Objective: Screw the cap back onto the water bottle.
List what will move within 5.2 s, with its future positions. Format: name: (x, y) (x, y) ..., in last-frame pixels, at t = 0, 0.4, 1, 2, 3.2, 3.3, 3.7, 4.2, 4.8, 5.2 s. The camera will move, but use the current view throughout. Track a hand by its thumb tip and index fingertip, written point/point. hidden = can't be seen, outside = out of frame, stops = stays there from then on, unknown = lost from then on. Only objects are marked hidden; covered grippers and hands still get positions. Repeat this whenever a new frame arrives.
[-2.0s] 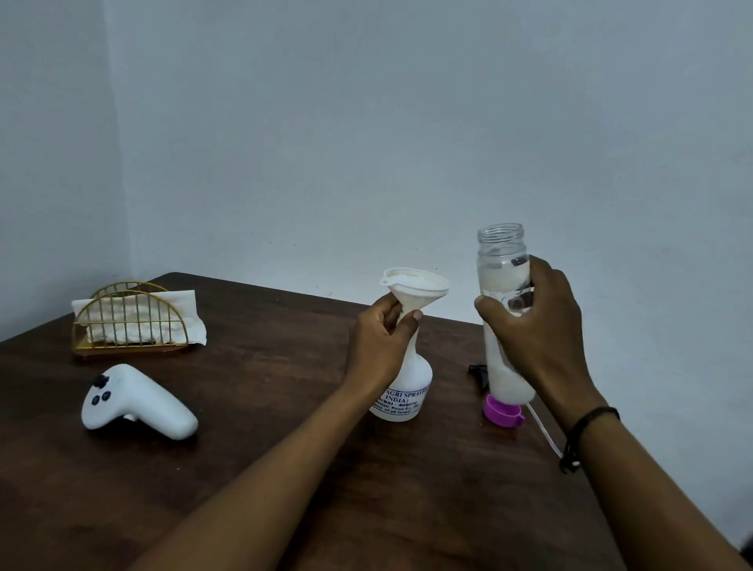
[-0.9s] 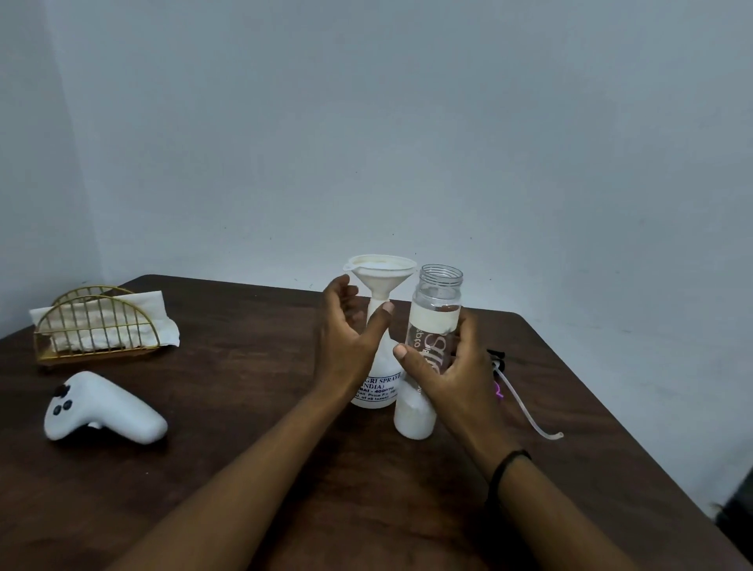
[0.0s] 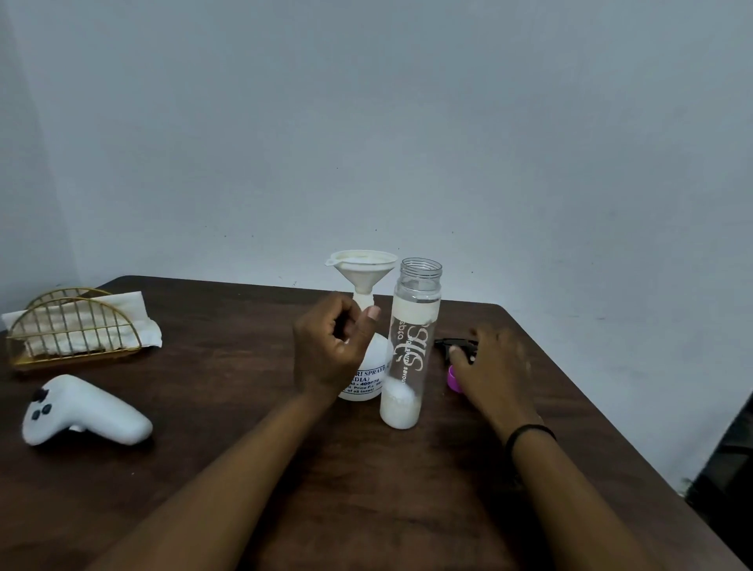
clear water bottle: (411, 344) (411, 344) (412, 343) (412, 346) (413, 347) (413, 347) (415, 346) (413, 348) (393, 354) (300, 347)
purple bottle cap: (453, 379) (453, 370) (469, 243) (422, 263) (425, 271) (424, 271) (428, 272) (426, 272) (420, 264) (300, 248)
left hand: (367, 303)/(350, 328) (410, 330)/(389, 320) (432, 342)/(395, 344) (427, 340)/(401, 340) (428, 341)/(407, 336) (429, 342)/(406, 335) (434, 342)/(411, 332) (428, 343)/(405, 346) (411, 331)/(402, 310) (310, 316)/(315, 311)
right hand: (454, 347)/(472, 334) (445, 378)/(457, 364) (460, 252)/(482, 242) (405, 272)/(444, 248) (429, 290)/(448, 255) (428, 289)/(448, 255) (455, 268)/(442, 247) (409, 276)/(438, 250) (434, 297)/(412, 277) (319, 352)/(327, 303)

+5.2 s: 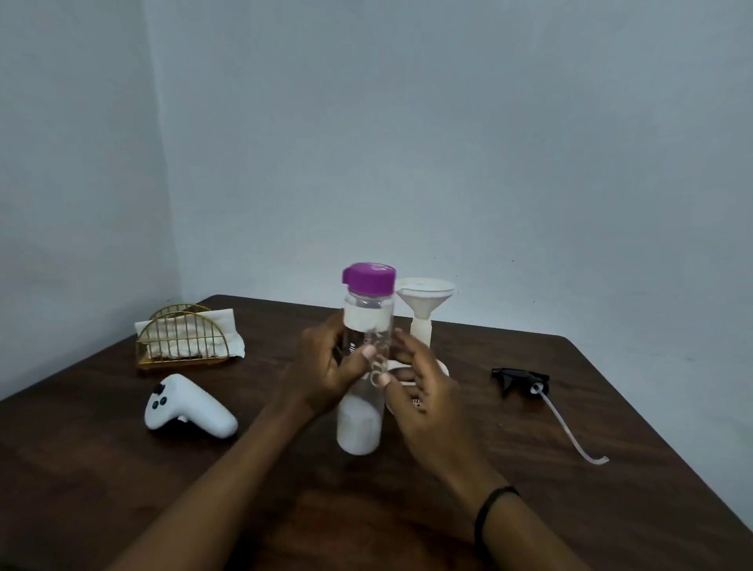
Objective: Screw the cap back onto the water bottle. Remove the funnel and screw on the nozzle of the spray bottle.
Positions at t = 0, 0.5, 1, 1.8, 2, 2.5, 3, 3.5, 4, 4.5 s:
clear water bottle: (365, 365) (327, 302) (346, 309) stops
purple bottle cap: (369, 278) (321, 242) (346, 256) stops
white plastic funnel: (424, 294) (424, 294) (424, 294) (424, 294) (424, 292) (419, 282) (412, 263) (407, 314) (400, 328) (393, 332)
left hand: (374, 338)/(379, 333) (343, 287)/(321, 290) (363, 300)/(335, 295) (418, 315)/(386, 271) (430, 312)/(394, 263) (420, 296)/(399, 268) (417, 277)/(395, 270) (411, 328)/(396, 319) (407, 344)/(389, 332) (402, 345)/(385, 329)
right hand: (381, 371)/(390, 327) (366, 401)/(361, 375) (362, 409)/(355, 385) (430, 357)/(452, 334) (428, 362)/(448, 335) (420, 372)/(440, 338) (421, 370)/(439, 339) (436, 364)/(451, 339) (423, 376)/(438, 351) (436, 367)/(449, 347)

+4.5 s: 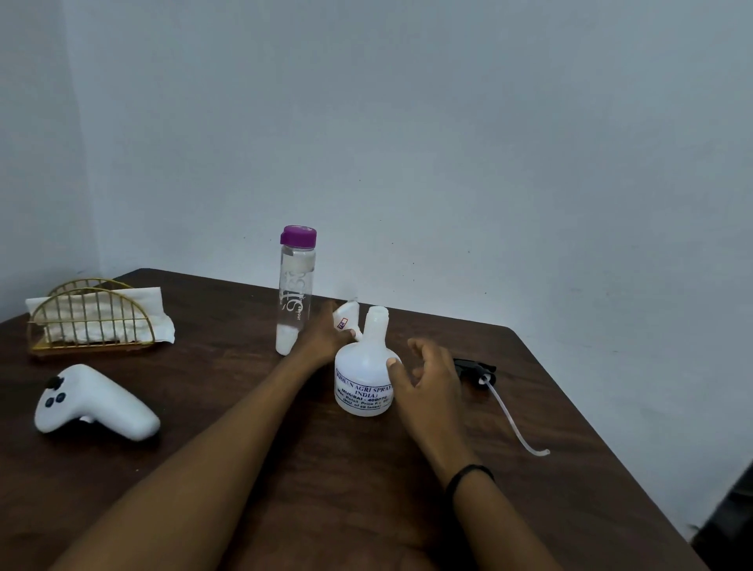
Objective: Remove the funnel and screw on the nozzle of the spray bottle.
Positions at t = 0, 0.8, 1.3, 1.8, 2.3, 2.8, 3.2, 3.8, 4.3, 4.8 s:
black spray nozzle with tube: (474, 372) (474, 372) (439, 353) (467, 243) (475, 180) (426, 217) (370, 285) (365, 289) (366, 284) (374, 289)
left hand: (355, 332)/(339, 315) (382, 343)/(378, 339) (388, 362)/(370, 354) (387, 340)/(375, 344) (388, 337)/(378, 337) (388, 337)/(378, 333) (388, 336)/(380, 332) (385, 337)/(383, 336) stops
right hand: (391, 358)/(405, 337) (465, 378)/(478, 369) (444, 357)/(457, 350) (458, 267)/(468, 246) (454, 215)/(477, 196) (421, 244)/(437, 224) (376, 309)/(374, 299) (362, 314)/(375, 300) (370, 304)/(380, 299) (365, 304)/(387, 304)

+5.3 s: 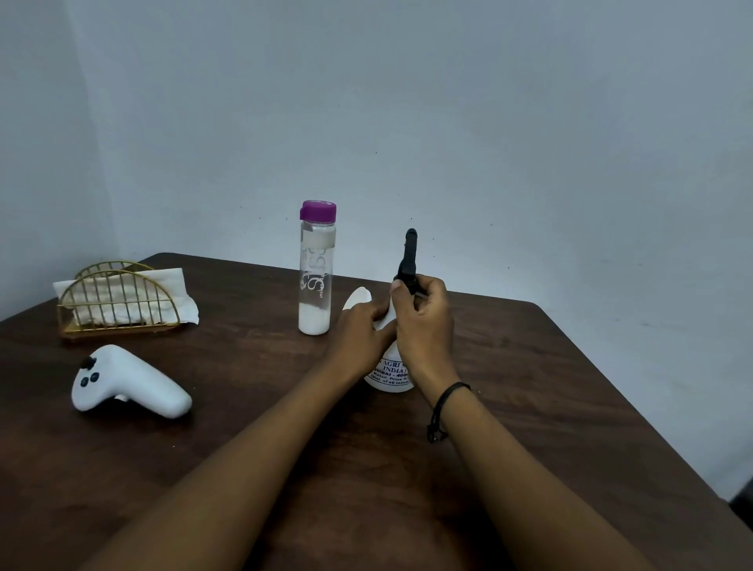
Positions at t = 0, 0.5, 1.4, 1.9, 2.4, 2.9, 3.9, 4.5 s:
white spray bottle: (391, 359) (391, 359) (408, 371) (407, 373) (402, 368) (399, 370) (420, 376) (634, 441)
black spray nozzle with tube: (408, 259) (411, 259) (430, 266) (432, 265) (426, 268) (424, 269) (445, 272) (491, 354)
left hand: (405, 309)/(402, 320) (401, 312)/(392, 336) (415, 327)/(412, 337) (416, 324)/(409, 338) (413, 318)/(406, 335) (407, 319)/(393, 340) (378, 310)/(390, 310) (348, 312)/(355, 325)
right hand: (397, 279)/(404, 277) (392, 277)/(401, 280) (389, 277)/(408, 276) (416, 285)/(417, 288) (398, 279)/(413, 286) (393, 280)/(409, 288) (415, 293)/(423, 305) (490, 391)/(506, 407)

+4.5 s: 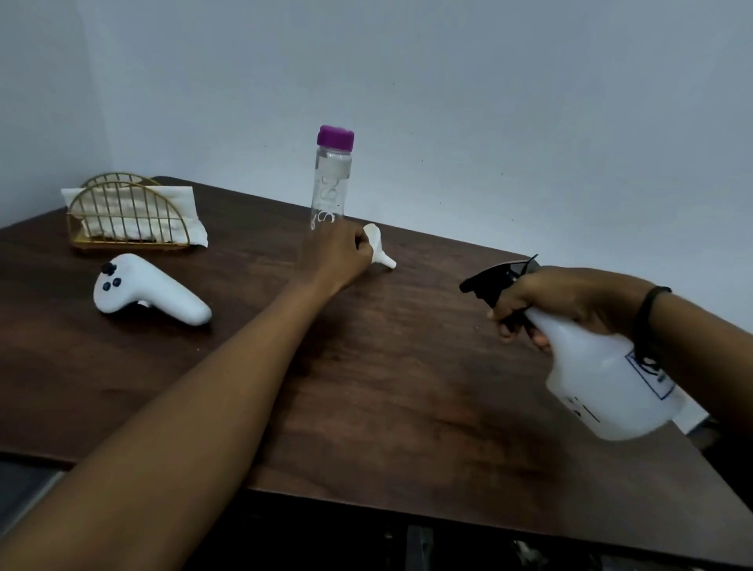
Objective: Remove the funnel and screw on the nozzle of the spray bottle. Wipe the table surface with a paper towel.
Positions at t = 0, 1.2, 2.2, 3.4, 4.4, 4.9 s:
white spray bottle: (609, 379) (512, 315) (496, 289) stops
black spray nozzle with tube: (500, 286) (538, 219) (530, 211) stops
white paper towel: (132, 202) (132, 202) (132, 202) (132, 202) (284, 196) (369, 318)
left hand: (362, 243)/(366, 258) (382, 255)/(391, 262) (383, 254)/(389, 261) (195, 204)/(184, 199) (274, 206)/(286, 198) (341, 267)/(340, 270)
right hand: (494, 320)/(508, 334) (508, 242)/(504, 239) (528, 239)/(550, 239) (197, 196)/(199, 182) (318, 220)/(315, 215) (365, 353)/(366, 340)

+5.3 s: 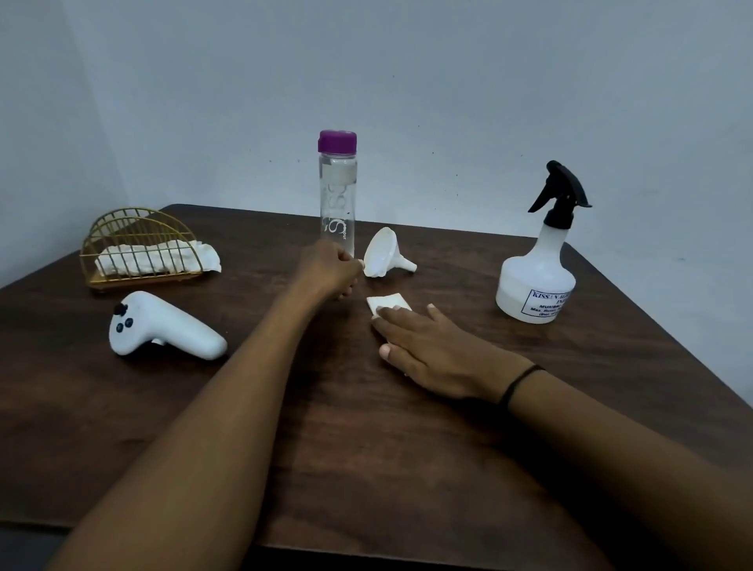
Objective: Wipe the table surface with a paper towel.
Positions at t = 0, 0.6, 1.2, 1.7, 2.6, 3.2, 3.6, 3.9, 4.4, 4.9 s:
white paper towel: (394, 314) (467, 341) (398, 325) (488, 342) (621, 436) outside outside outside (675, 496) (653, 508)
left hand: (356, 263)/(354, 278) (379, 271)/(373, 286) (381, 272)/(375, 287) (408, 289)/(400, 297) (595, 372)/(568, 376) outside outside outside outside outside
right hand: (384, 346)/(372, 319) (426, 382)/(435, 337) (379, 354)/(376, 324) (464, 372)/(458, 335) (644, 451)/(632, 452) outside outside outside (687, 506)/(681, 504) (655, 511)/(660, 517)

